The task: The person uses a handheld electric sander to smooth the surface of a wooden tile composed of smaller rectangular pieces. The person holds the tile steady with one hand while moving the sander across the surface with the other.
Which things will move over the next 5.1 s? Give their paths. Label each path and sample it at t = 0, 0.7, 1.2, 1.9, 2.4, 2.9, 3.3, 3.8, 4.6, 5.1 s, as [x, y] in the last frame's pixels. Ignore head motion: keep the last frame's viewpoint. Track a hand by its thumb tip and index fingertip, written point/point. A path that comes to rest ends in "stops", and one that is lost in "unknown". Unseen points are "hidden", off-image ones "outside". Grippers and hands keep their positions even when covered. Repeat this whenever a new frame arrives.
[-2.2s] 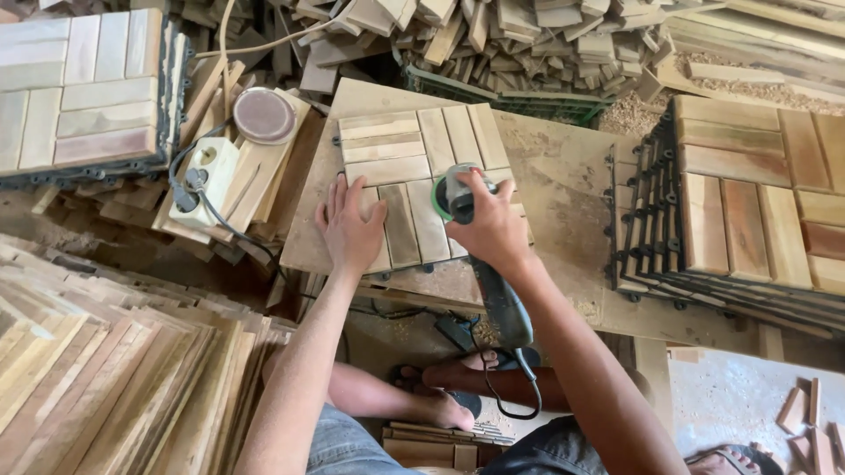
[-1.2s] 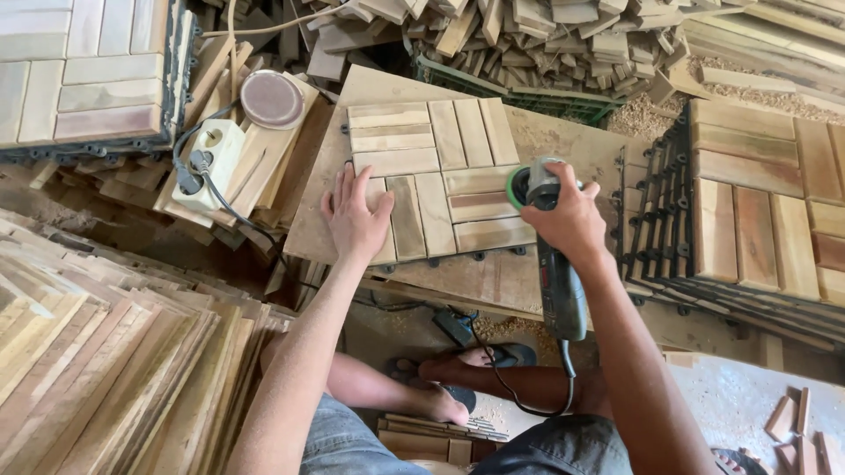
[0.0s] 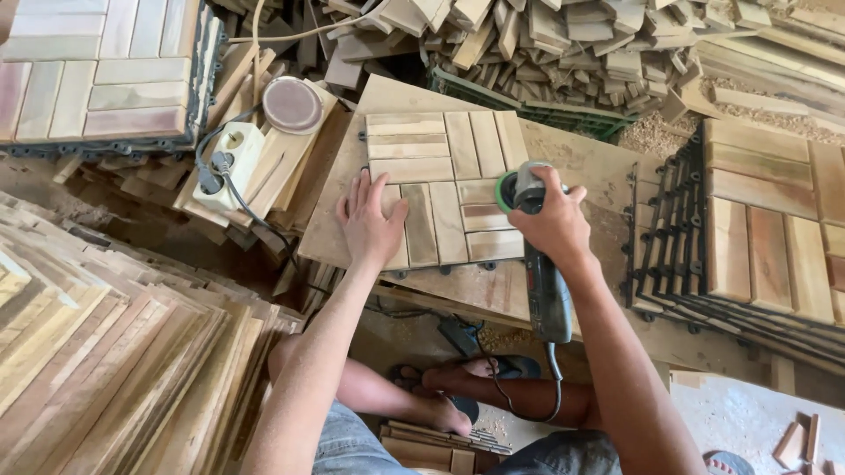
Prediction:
handheld electric sander with green disc: [541, 255] [521, 248] [553, 246] [514, 240] [538, 235] [513, 235] [510, 234] [553, 226] [518, 229] [554, 227]
right hand: [514, 217]/[533, 174] [486, 214]/[501, 169] [520, 211]/[542, 168] [482, 209]/[501, 164] [506, 200]/[526, 158] [481, 204]/[501, 160] [474, 202]/[490, 156] [529, 187]/[552, 151] [486, 194]/[504, 150] [529, 188]/[553, 150]

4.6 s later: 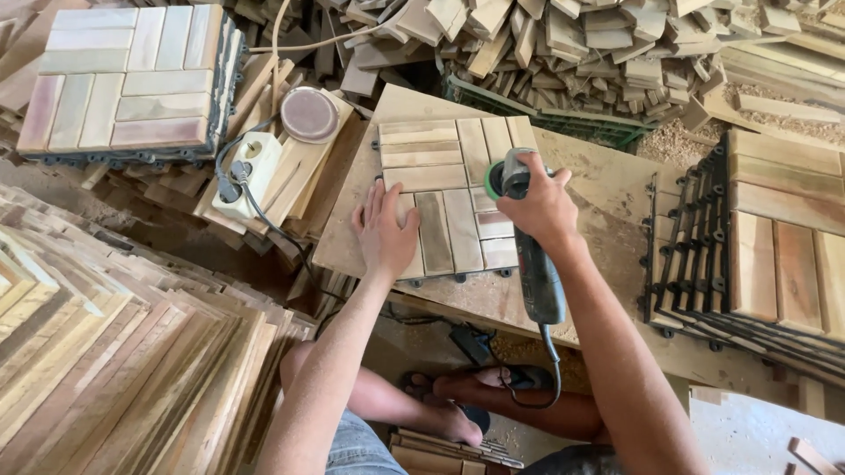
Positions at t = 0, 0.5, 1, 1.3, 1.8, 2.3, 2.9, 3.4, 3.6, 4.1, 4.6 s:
handheld electric sander with green disc: [532, 240] [570, 239] [581, 244] [573, 269] [519, 284] [582, 267] [518, 284] [588, 281] [556, 293] [564, 299] [551, 306]
right hand: [501, 205]/[519, 160] [545, 199]/[569, 160] [560, 207]/[586, 168] [546, 229]/[571, 188] [483, 248]/[494, 198] [556, 229]/[581, 186] [484, 248]/[495, 198] [561, 241]/[586, 197] [529, 254]/[546, 208] [536, 262]/[553, 215] [517, 269]/[534, 219]

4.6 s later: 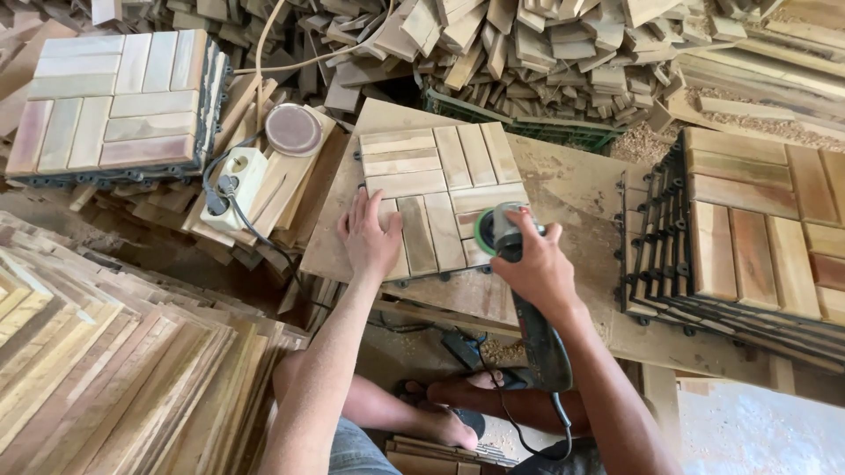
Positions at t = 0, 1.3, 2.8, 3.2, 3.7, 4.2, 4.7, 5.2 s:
handheld electric sander with green disc: [531, 298] [538, 316] [567, 303] [537, 310] [560, 300] [545, 307] [552, 304] [558, 304]
right hand: [496, 265]/[510, 217] [504, 282]/[517, 235] [533, 265]/[555, 219] [500, 273]/[514, 227] [524, 264]/[545, 218] [512, 272]/[526, 225] [517, 269]/[534, 223] [521, 269]/[541, 221]

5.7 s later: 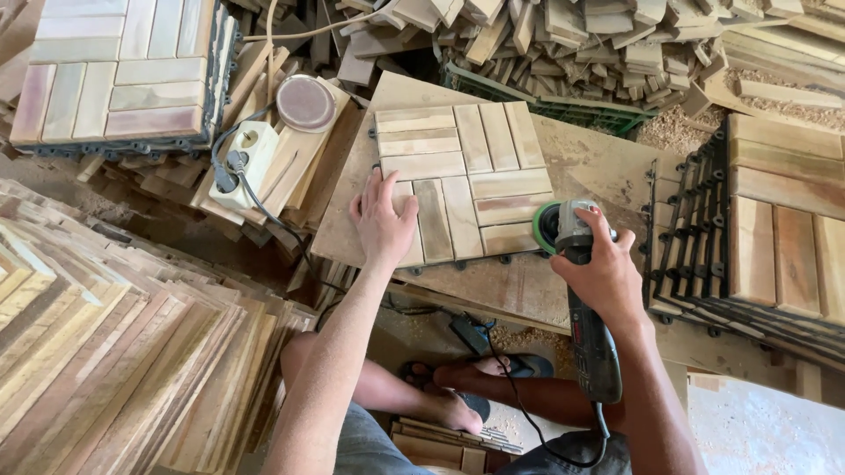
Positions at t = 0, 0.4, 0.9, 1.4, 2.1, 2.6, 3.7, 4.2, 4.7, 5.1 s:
handheld electric sander with green disc: [589, 302] [598, 308] [592, 310] [541, 305] [586, 299] [541, 301] [553, 305] [562, 305] [548, 307] [540, 304]
right hand: [553, 263]/[578, 214] [564, 270]/[589, 221] [559, 271]/[584, 222] [504, 270]/[518, 216] [552, 259]/[579, 210] [506, 266]/[519, 213] [519, 269]/[535, 216] [525, 270]/[542, 216] [511, 272]/[525, 217] [505, 270]/[514, 215]

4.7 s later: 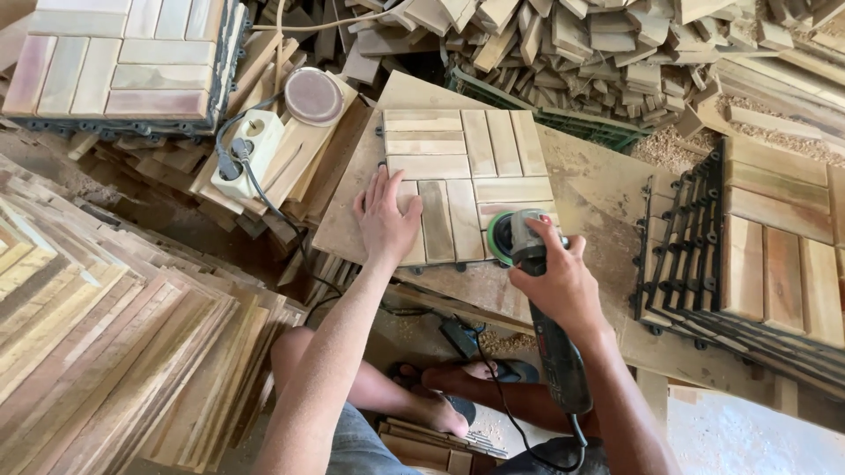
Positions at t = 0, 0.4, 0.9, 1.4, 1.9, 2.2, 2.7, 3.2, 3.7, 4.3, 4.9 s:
handheld electric sander with green disc: [548, 311] [541, 308] [541, 311] [565, 313] [568, 309] [564, 307] [545, 304] [549, 303] [593, 293] [527, 285] [570, 268]
right hand: [513, 275]/[530, 223] [507, 273]/[519, 220] [504, 279]/[518, 223] [531, 276]/[551, 226] [532, 272]/[557, 221] [528, 269]/[552, 219] [511, 268]/[532, 216] [516, 268]/[532, 216] [563, 252]/[589, 207] [499, 248]/[509, 196] [547, 224]/[573, 183]

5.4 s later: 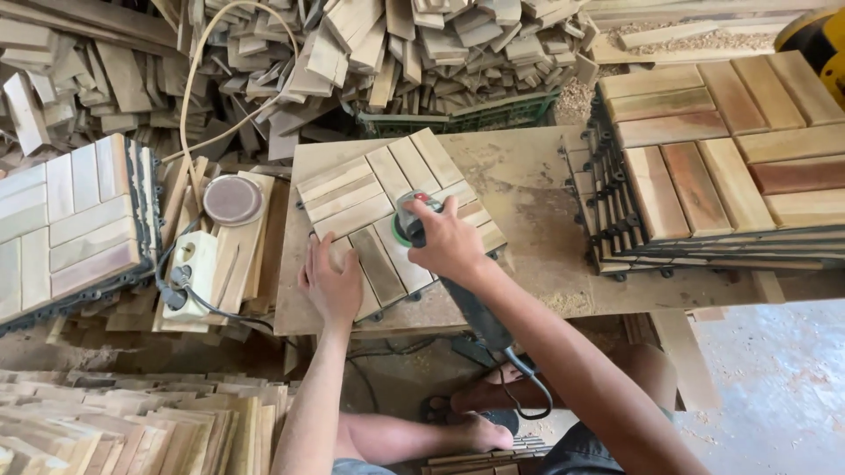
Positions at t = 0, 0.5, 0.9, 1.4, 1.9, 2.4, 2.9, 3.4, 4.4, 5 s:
handheld electric sander with green disc: [456, 277] [496, 245] [495, 237] [465, 247] [501, 227] [449, 259] [475, 242] [488, 235] [510, 231] [538, 256]
right hand: [415, 256]/[407, 208] [458, 221]/[460, 179] [456, 214]/[461, 170] [423, 227]/[424, 183] [465, 202]/[473, 160] [406, 237]/[402, 194] [433, 219]/[435, 176] [451, 210]/[452, 169] [469, 204]/[481, 162] [492, 227]/[508, 182]

